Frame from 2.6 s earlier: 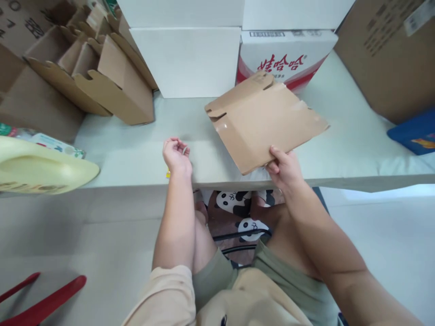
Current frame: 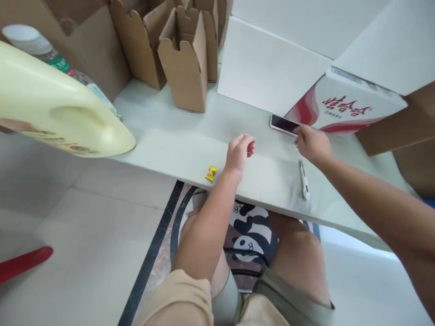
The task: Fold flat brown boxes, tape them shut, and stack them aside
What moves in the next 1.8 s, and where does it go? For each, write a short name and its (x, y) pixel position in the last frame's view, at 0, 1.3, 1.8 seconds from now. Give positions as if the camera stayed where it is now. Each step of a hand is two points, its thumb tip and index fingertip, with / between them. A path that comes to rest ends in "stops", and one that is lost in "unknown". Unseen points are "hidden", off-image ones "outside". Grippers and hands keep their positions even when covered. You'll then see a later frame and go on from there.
brown cardboard box: (186, 63) (297, 177) (298, 169)
left hand: (253, 137)/(254, 144) (269, 126)/(263, 126) (273, 128)/(271, 135)

